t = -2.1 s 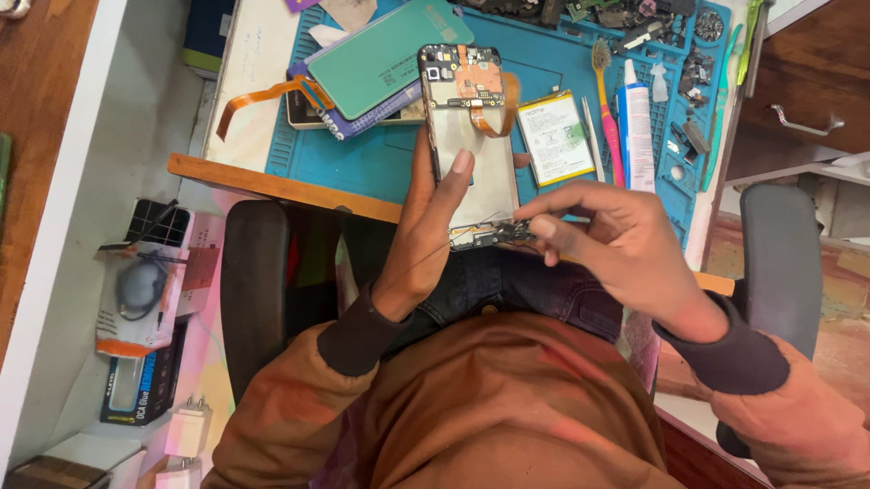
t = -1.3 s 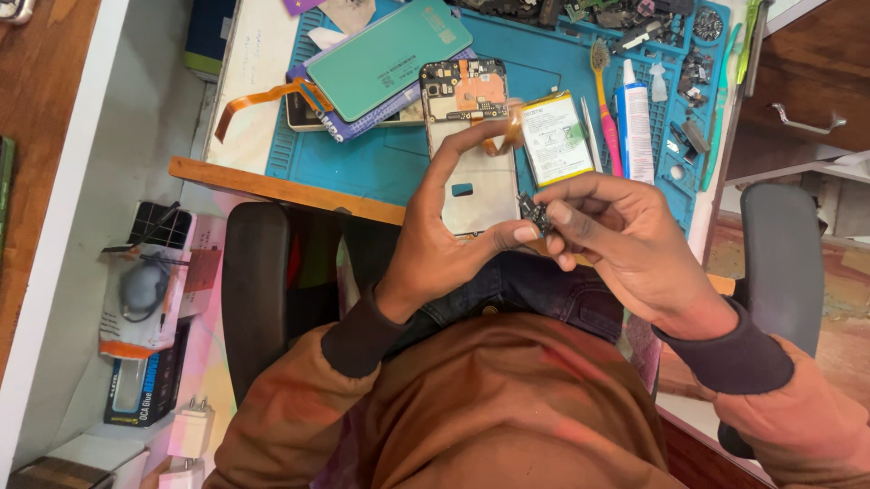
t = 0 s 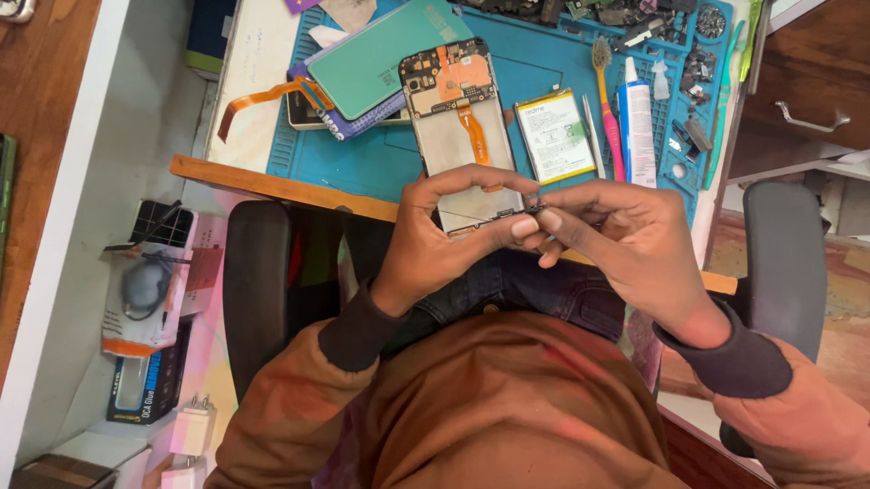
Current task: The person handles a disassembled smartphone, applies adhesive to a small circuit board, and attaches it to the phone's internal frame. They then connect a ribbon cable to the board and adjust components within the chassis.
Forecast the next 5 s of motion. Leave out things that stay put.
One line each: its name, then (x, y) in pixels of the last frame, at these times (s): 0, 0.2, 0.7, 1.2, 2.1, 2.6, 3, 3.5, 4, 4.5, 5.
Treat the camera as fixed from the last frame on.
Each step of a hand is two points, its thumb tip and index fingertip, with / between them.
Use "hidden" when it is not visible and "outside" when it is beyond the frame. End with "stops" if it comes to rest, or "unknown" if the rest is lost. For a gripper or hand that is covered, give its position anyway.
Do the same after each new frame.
small black circuit board with wire: (523, 211) (524, 208) (521, 212) (522, 213) (522, 212) (524, 219) (523, 214) (518, 208) (526, 200) (535, 234) (538, 217)
left hand: (526, 224)/(524, 191) (526, 221)/(527, 194) (524, 230)/(520, 203) (524, 228)/(526, 206) (523, 225)/(522, 206) (529, 234)/(532, 214) (525, 232)/(521, 201) (524, 222)/(516, 204) (526, 222)/(515, 181) (516, 224)/(489, 126) (509, 197)/(407, 73)
right hand: (554, 218)/(538, 203) (553, 219)/(539, 202) (547, 221)/(544, 204) (542, 220)/(549, 206) (537, 231)/(546, 212) (539, 225)/(549, 210) (546, 223)/(547, 207) (547, 224)/(543, 207) (550, 217)/(546, 209) (565, 244)/(569, 227) (570, 231)/(574, 214)

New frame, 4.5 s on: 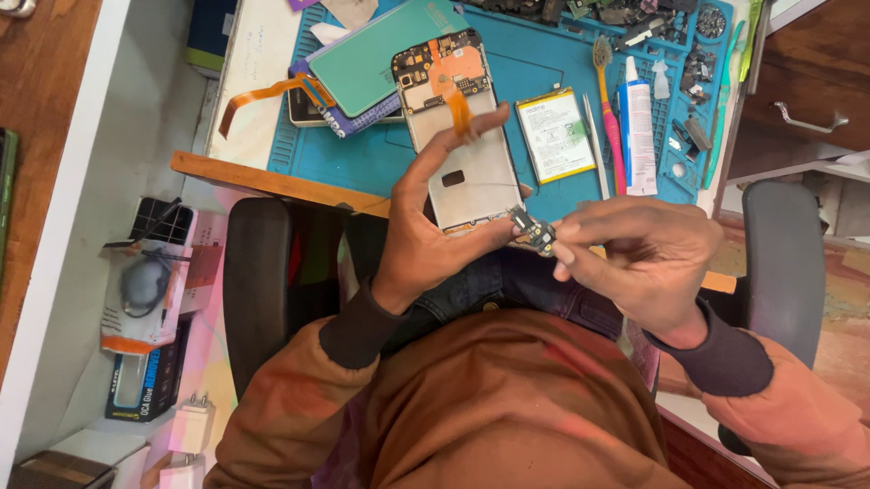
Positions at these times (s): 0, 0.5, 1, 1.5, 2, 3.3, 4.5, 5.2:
disassembled smartphone chassis: (455, 132) (461, 132) (472, 139) (478, 139) (472, 138) (470, 149) (478, 152) (478, 152)
small black circuit board with wire: (536, 232) (538, 216) (541, 205) (551, 200) (527, 209) (509, 235) stops
left hand: (517, 222)/(490, 124) (510, 195)/(408, 71) (516, 204)/(403, 86) (499, 183)/(472, 170) (518, 216)/(509, 202) (476, 185)/(514, 199) (482, 183)/(518, 191) (486, 180)/(515, 190)
right hand: (565, 242)/(569, 225) (570, 229)/(574, 213) (571, 215)/(573, 200) (574, 210)/(585, 199) (559, 223)/(555, 214) (543, 230)/(534, 215) (538, 239)/(528, 224) (537, 237)/(526, 220)

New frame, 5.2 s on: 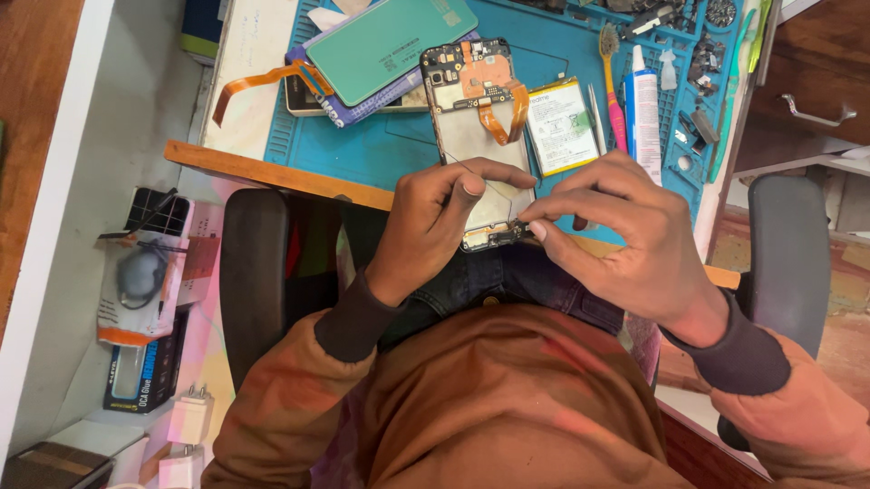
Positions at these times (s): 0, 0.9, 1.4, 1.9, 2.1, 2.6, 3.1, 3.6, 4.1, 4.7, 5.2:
disassembled smartphone chassis: (480, 143) (481, 144) (483, 141) (480, 141) (479, 132) (474, 118) (476, 125) (477, 129) (471, 122) (473, 130) (481, 139)
small black circuit board with wire: (511, 232) (513, 233) (524, 222) (524, 221) (526, 216) (530, 212) (534, 212) (539, 197) (539, 194) stops
left hand: (488, 172)/(517, 183) (478, 172)/(488, 203) (506, 225)/(532, 151) (513, 226)/(534, 145) (509, 225)/(532, 137) (512, 220)/(530, 132) (520, 221)/(530, 131) (516, 216)/(520, 118) (520, 208)/(517, 122) (520, 206)/(515, 111) (521, 201)/(521, 113)
right hand: (539, 231)/(529, 213) (534, 249)/(527, 217) (540, 235)/(532, 201) (538, 236)/(532, 203) (549, 223)/(542, 179) (554, 209)/(539, 183) (549, 204)/(536, 182) (574, 210)/(550, 165) (546, 218)/(541, 156) (545, 211)/(535, 148) (548, 208)/(543, 150)

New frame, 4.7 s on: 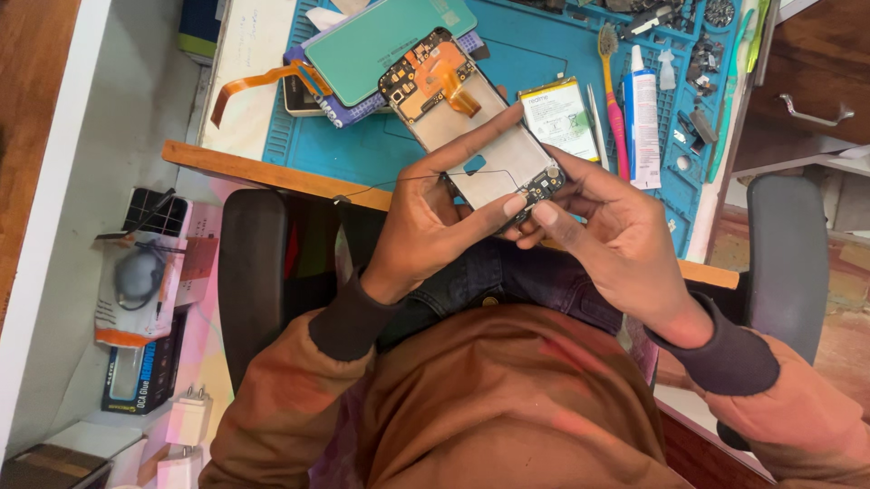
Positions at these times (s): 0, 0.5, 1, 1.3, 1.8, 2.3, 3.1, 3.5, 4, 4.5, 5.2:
small black circuit board with wire: (537, 192) (540, 190) (540, 190) (542, 185) (540, 181) (552, 183) (549, 182) (549, 187) (555, 194) (546, 198) (542, 203)
left hand: (519, 206)/(514, 111) (521, 201)/(520, 113) (524, 201)/(522, 111) (528, 201)/(515, 115) (522, 197)/(514, 110) (539, 224)/(507, 114) (530, 202)/(515, 115) (530, 202)/(516, 122) (537, 216)/(528, 131) (528, 212)/(527, 148) (529, 213)/(522, 129)
right hand: (544, 212)/(534, 148) (547, 208)/(542, 150) (546, 213)/(535, 163) (549, 212)/(536, 201) (551, 204)/(536, 192) (567, 204)/(542, 183) (561, 213)/(543, 197) (555, 209)/(545, 211) (555, 208)/(544, 208) (567, 188)/(548, 175) (564, 192)/(543, 179)

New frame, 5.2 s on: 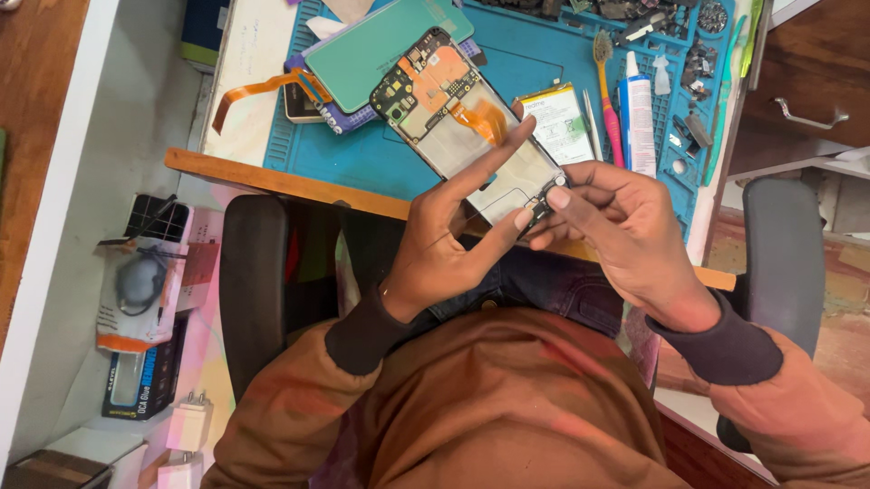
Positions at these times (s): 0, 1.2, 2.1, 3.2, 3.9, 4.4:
disassembled smartphone chassis: (469, 133) (471, 140) (480, 158) (484, 111) (498, 123) (496, 119)
small black circuit board with wire: (540, 206) (557, 192) (553, 195) (544, 191) (536, 213) (535, 216)
left hand: (527, 217)/(519, 135) (502, 193)/(483, 144) (497, 192)/(490, 177) (511, 183)/(476, 112) (531, 225)/(479, 99) (521, 218)/(486, 105)
right hand: (561, 196)/(541, 183) (559, 207)/(550, 161) (552, 210)/(544, 167) (552, 205)/(543, 161) (559, 189)/(553, 174) (555, 199)/(560, 183)

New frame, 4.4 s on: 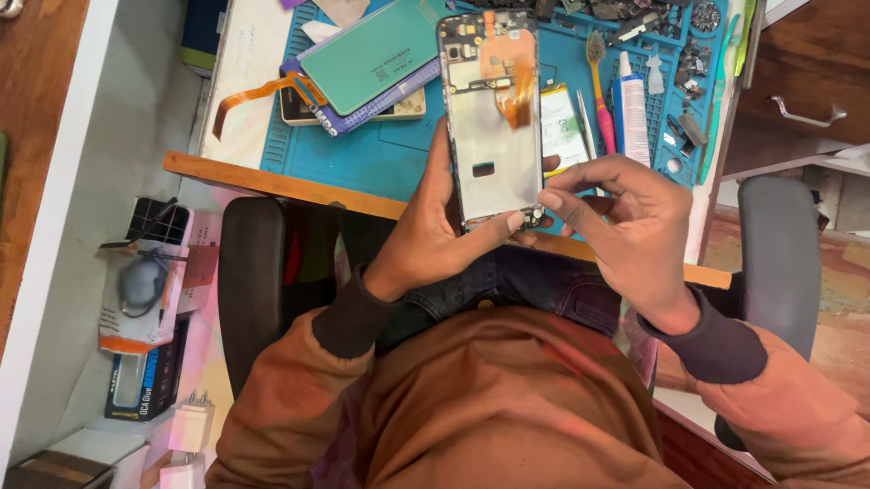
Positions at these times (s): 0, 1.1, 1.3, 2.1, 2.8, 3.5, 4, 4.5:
small black circuit board with wire: (530, 216) (521, 221) (520, 219) (520, 217) (523, 220) (518, 220) stops
left hand: (516, 218)/(480, 106) (506, 215)/(459, 93) (502, 214)/(454, 90) (504, 211)/(450, 87) (509, 211)/(457, 94) (504, 211)/(495, 143) (497, 214)/(503, 158) (508, 219)/(516, 164)
right hand: (550, 198)/(555, 183) (553, 207)/(557, 190) (554, 203)/(556, 189) (549, 205)/(552, 191) (548, 204)/(547, 187) (539, 207)/(539, 188) (529, 209)/(535, 194) (529, 218)/(534, 194)

